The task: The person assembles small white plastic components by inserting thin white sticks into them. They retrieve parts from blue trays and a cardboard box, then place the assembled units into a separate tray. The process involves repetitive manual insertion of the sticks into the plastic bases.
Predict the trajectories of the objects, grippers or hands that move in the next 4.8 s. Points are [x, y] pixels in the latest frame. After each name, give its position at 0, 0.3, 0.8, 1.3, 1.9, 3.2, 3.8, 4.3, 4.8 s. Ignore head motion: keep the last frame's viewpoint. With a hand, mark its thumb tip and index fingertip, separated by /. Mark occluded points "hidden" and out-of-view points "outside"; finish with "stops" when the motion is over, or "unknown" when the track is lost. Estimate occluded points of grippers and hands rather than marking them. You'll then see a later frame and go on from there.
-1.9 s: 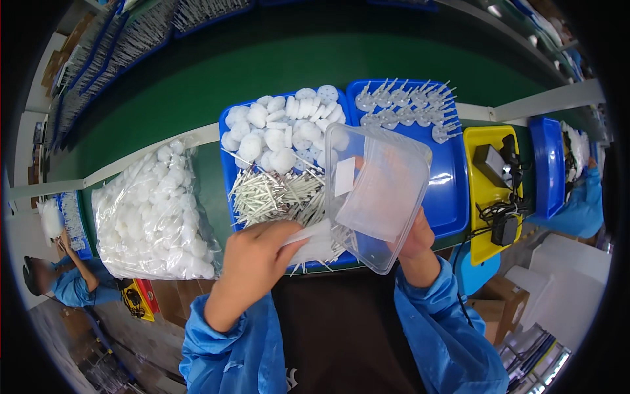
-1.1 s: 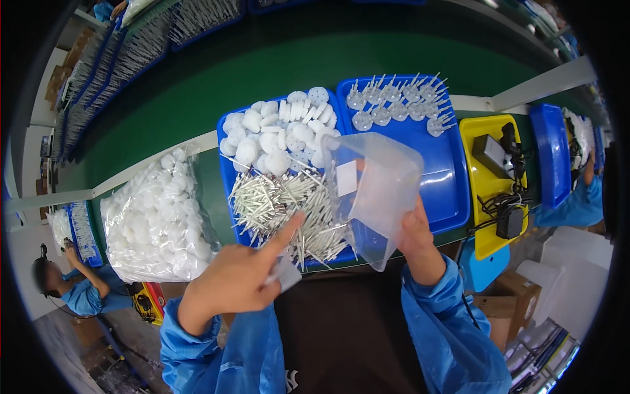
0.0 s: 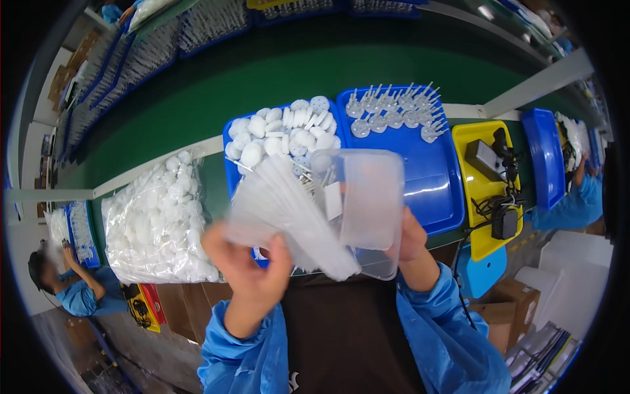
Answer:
clear plastic container: [362, 209] [342, 230] [424, 290] [437, 270] hidden hidden hidden hidden hidden
white paper liner sheet: [287, 217] [359, 284] hidden hidden hidden hidden hidden hidden hidden
left hand: [296, 240]/[278, 214] [362, 305]/[353, 275] [399, 339]/[417, 332] [350, 308]/[358, 295] [326, 279]/[337, 269] [320, 248]/[323, 234] [362, 169]/[359, 143] [357, 150]/[349, 135] [353, 149]/[352, 137]
right hand: [402, 207]/[358, 180] [378, 238]/[355, 212] [421, 294]/[420, 257] [446, 264]/[457, 261] [400, 281]/[399, 281] [426, 156]/[432, 159] [412, 156]/[422, 137] [396, 154]/[404, 134] [398, 158]/[405, 138]

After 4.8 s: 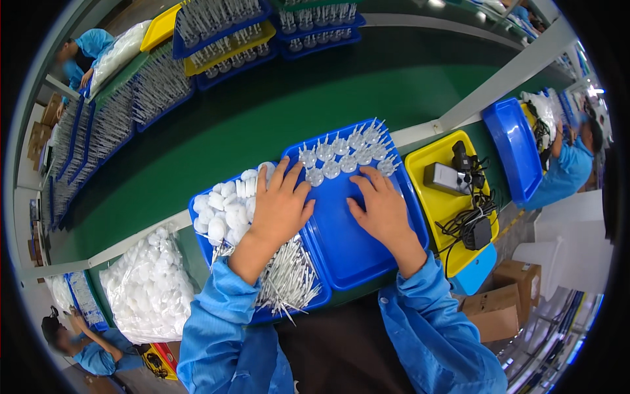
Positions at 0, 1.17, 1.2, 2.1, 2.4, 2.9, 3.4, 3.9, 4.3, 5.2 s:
clear bag of white discs: [150, 290] [150, 290] [150, 290] [150, 290] [150, 290] [150, 290] [154, 295] [155, 296] [162, 294] [163, 289]
left hand: [308, 202]/[305, 191] [302, 304]/[304, 297] [301, 304]/[303, 298] [232, 268]/[231, 255] [238, 271]/[238, 257] [200, 273]/[188, 255] [186, 272]/[180, 269] [174, 255]/[171, 259] [189, 260]/[187, 263] [258, 243]/[253, 229]
right hand: [354, 200]/[357, 180] [287, 240]/[289, 234] [289, 244]/[291, 239] [293, 258]/[288, 255] [278, 251]/[270, 248] [314, 250]/[302, 247] [322, 253]/[314, 251] [323, 251]/[316, 250] [321, 258]/[313, 256] [301, 261]/[294, 260]

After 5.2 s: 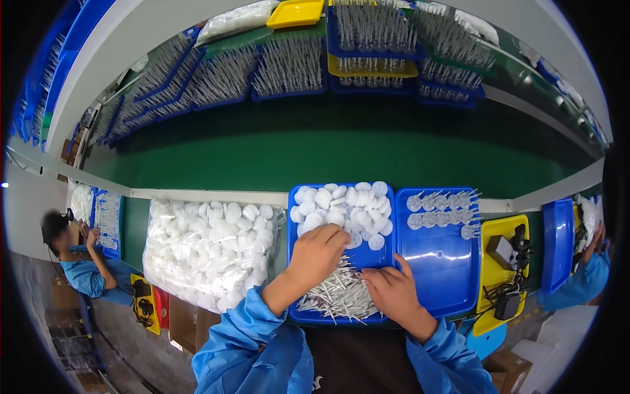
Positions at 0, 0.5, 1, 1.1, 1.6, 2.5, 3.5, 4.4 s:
white perforated plastic disc: hidden [347, 276] [344, 270] [342, 269] [339, 272] [350, 290] [333, 289] [334, 275]
thin white stick: hidden [361, 288] [366, 282] [368, 280] [353, 269] hidden [347, 312] [348, 289]
left hand: [343, 251]/[347, 237] [346, 282]/[351, 263] [344, 279]/[345, 262] [343, 278]/[344, 261] [337, 280]/[340, 261] [353, 300]/[351, 279] [333, 294]/[337, 278] [334, 284]/[336, 265]
right hand: [370, 281]/[366, 277] [362, 289]/[360, 281] [361, 284]/[362, 274] [360, 282]/[362, 272] [354, 277]/[359, 269] [358, 293]/[358, 277] [380, 271]/[380, 269] [355, 288]/[354, 278]

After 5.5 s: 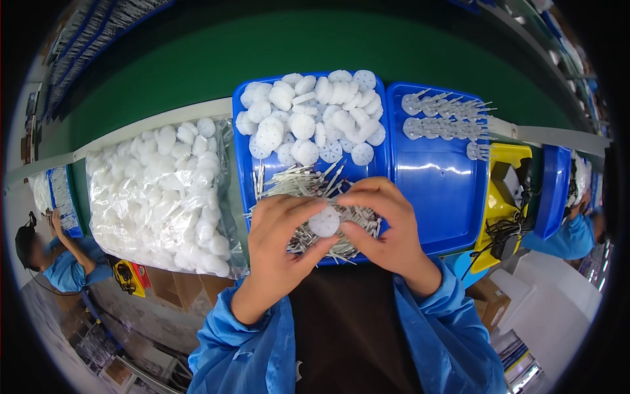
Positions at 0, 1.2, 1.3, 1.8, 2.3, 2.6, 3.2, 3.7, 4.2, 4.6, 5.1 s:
white perforated plastic disc: [324, 221] [305, 252] [294, 243] [315, 212] [313, 208] [314, 207] [315, 218] [313, 215] [317, 214] [316, 214] [320, 220]
thin white stick: hidden [310, 287] [300, 280] [329, 246] [334, 225] [329, 236] [321, 256] [324, 253] hidden hidden hidden
thin white stick: hidden [318, 287] [309, 278] [337, 238] [335, 243] [334, 247] [331, 253] [335, 250] hidden hidden hidden
left hand: [328, 234]/[324, 198] [310, 258]/[311, 238] [296, 245]/[300, 222] [312, 223]/[318, 200] [310, 219]/[315, 194] [308, 219]/[314, 193] [317, 224]/[317, 203] [311, 222]/[313, 199] [311, 226]/[317, 202] [311, 224]/[317, 203] [316, 231]/[320, 207]
right hand: [340, 223]/[342, 202] [343, 180]/[334, 170] [341, 182]/[333, 173] [344, 228]/[343, 215] [342, 226]/[342, 214] [340, 224]/[340, 214] [334, 232]/[338, 219] [338, 233]/[341, 222] [340, 229]/[340, 218] [342, 227]/[344, 216] [337, 224]/[346, 219]

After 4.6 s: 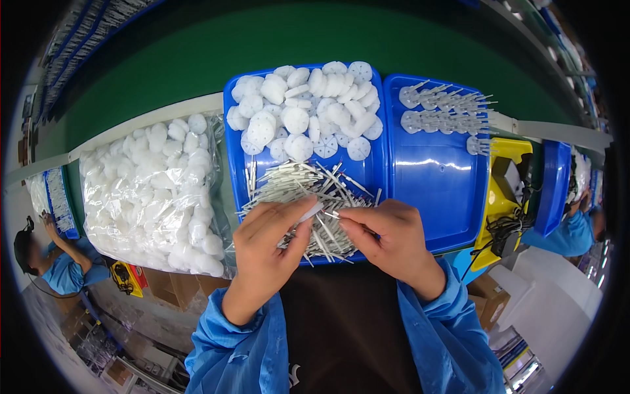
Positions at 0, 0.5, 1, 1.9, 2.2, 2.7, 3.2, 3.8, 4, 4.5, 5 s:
white perforated plastic disc: [311, 213] [316, 219] [319, 222] [334, 245] [300, 243] [306, 208] [316, 210] [320, 214] [316, 211] [321, 215] [332, 223]
thin white stick: [339, 216] [333, 214] [335, 220] [321, 256] [316, 268] hidden hidden hidden hidden hidden hidden
thin white stick: hidden hidden hidden hidden hidden [357, 212] [351, 220] [333, 214] [332, 208] [335, 211] hidden
left hand: [306, 223]/[312, 201] [311, 230]/[315, 205] [324, 236]/[314, 202] [324, 256]/[341, 226] [303, 252]/[306, 228] [299, 216]/[309, 189] [311, 223]/[317, 195] [314, 228]/[321, 203] [313, 230]/[310, 199] [322, 237]/[317, 205] [331, 236]/[333, 211]
right hand: [338, 226]/[340, 214] [333, 223]/[342, 217] [334, 226]/[336, 210] [342, 247]/[346, 232] [339, 181]/[347, 177] [362, 223]/[370, 213] [350, 228]/[348, 213] [335, 220]/[341, 208] [334, 216]/[342, 205] [340, 220]/[343, 210] [342, 227]/[339, 202]

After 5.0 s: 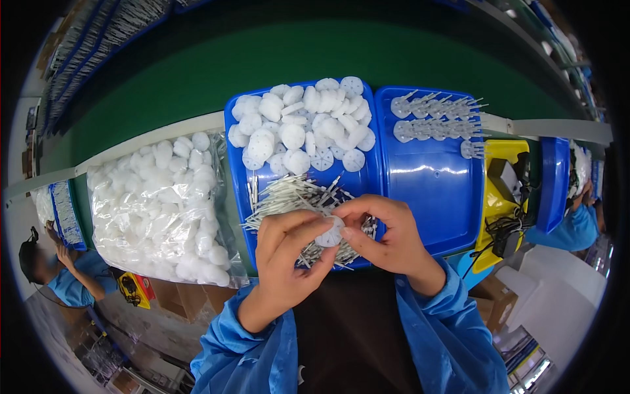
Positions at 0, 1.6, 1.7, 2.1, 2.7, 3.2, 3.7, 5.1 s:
white perforated plastic disc: [330, 231] [324, 201] [324, 200] [317, 203] [315, 208] [308, 206] [332, 228] [314, 212]
thin white stick: hidden [349, 206] [349, 205] [354, 219] [342, 223] [346, 217] [348, 218] [348, 226]
left hand: [330, 244]/[330, 220] [311, 217]/[316, 184] [312, 217]/[317, 184] [311, 219]/[314, 192] [310, 224]/[315, 200] [305, 223]/[309, 195] [318, 238]/[330, 211] [308, 225]/[311, 199]
right hand: [340, 235]/[336, 212] [357, 215]/[358, 203] [358, 215]/[358, 202] [357, 225]/[351, 211] [350, 231]/[344, 216] [356, 230]/[352, 213] [352, 226]/[350, 214] [345, 236]/[342, 220]

